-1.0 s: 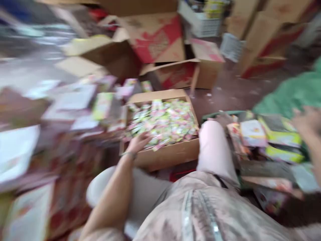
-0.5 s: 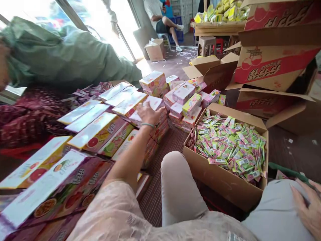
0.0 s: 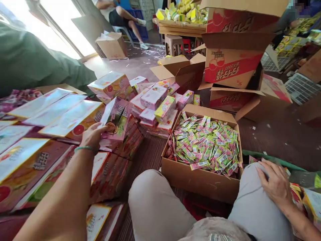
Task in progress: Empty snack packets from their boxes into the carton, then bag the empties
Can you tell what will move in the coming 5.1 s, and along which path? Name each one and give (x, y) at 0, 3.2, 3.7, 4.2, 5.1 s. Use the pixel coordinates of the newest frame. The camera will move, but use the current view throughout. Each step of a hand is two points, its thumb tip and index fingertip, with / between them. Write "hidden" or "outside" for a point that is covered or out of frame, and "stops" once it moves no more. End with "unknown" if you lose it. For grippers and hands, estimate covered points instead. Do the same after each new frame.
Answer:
heap of purple snack packets: hidden (189, 135) (197, 132) (192, 133) (198, 136)
right hand: (258, 168)/(258, 162) (233, 134)/(232, 135) unknown

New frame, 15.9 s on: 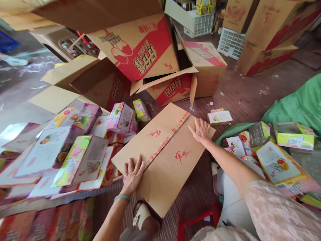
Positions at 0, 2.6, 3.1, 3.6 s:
brown cardboard carton of snack packets: (163, 155) (198, 137) (165, 165) (169, 162)
right hand: (190, 126)/(196, 118) (196, 175)/(200, 155) (199, 173)/(205, 155) (205, 151)/(207, 151)

